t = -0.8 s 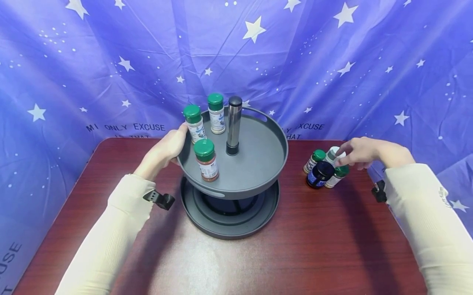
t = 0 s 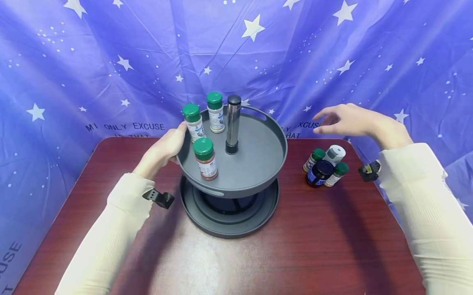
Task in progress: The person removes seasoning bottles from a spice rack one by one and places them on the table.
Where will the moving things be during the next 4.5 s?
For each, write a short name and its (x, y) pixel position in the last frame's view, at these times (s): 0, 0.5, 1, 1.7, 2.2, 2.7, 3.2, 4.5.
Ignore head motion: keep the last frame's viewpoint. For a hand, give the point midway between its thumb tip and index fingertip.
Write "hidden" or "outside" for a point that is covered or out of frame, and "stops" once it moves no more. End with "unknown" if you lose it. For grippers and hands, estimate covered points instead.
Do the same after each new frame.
right hand: (319, 125) (300, 124) (271, 139) (244, 170) (238, 191) (238, 197) (241, 197) (284, 178)

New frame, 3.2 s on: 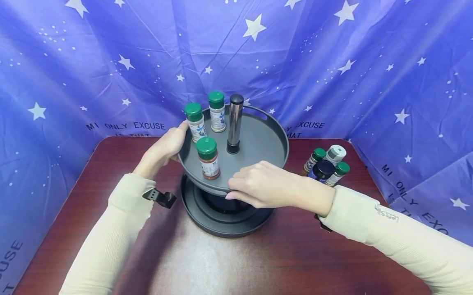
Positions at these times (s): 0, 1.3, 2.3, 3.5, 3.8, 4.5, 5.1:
right hand: (242, 196) (285, 177) (241, 206) (221, 185) (238, 188) (279, 177) (269, 193)

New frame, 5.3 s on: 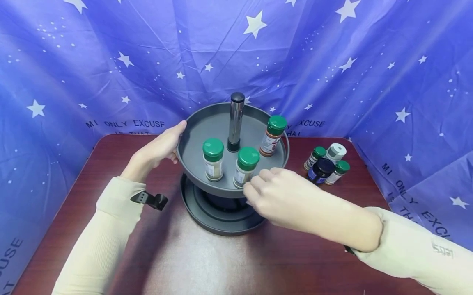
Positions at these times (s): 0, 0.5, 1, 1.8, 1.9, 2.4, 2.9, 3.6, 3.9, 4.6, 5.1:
left hand: (193, 133) (192, 134) (192, 133) (195, 112) (197, 112) (198, 116) stops
right hand: (258, 193) (216, 186) (223, 188) (262, 191) (263, 191) (263, 192) (268, 192) (273, 142) (270, 130) (257, 109) (255, 116)

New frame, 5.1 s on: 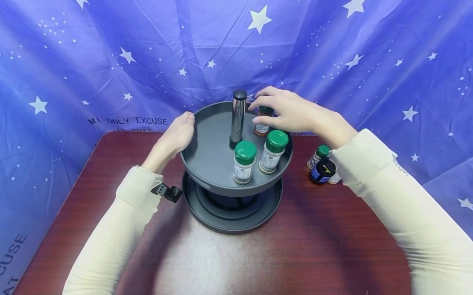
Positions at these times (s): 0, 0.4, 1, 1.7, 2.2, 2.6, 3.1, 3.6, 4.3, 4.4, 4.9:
green-capped bottle of red spice: (263, 119) (265, 117) (270, 118) (287, 108) (300, 101) (317, 99) (329, 111) (335, 118) (344, 136) (344, 138) (346, 146)
right hand: (258, 114) (264, 115) (273, 114) (288, 103) (300, 96) (317, 97) (331, 109) (337, 115) (347, 133) (347, 136) (352, 144)

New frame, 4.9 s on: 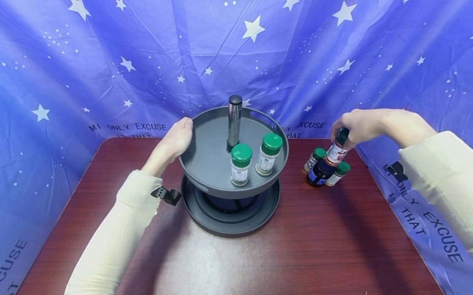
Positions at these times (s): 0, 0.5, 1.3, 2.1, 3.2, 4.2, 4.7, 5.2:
green-capped bottle of red spice: (338, 147) (337, 161) (332, 171) (327, 181) (321, 187) stops
right hand: (345, 145) (345, 158) (338, 169) (333, 182) (329, 187) (332, 184) (323, 170) (315, 154)

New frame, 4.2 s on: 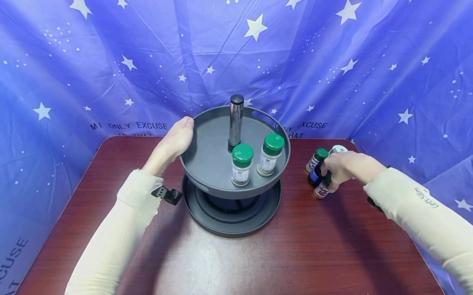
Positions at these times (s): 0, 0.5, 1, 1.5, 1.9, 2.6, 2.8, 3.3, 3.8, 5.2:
green-capped bottle of pale seasoning: (270, 155) (270, 155) (270, 155) (270, 155) (270, 155) (270, 155) (270, 155) (269, 158) (269, 157) (308, 114)
right hand: (334, 185) (325, 171) (318, 154) (315, 135) (302, 134) (271, 146) (265, 151) (268, 158) (272, 155) (313, 111)

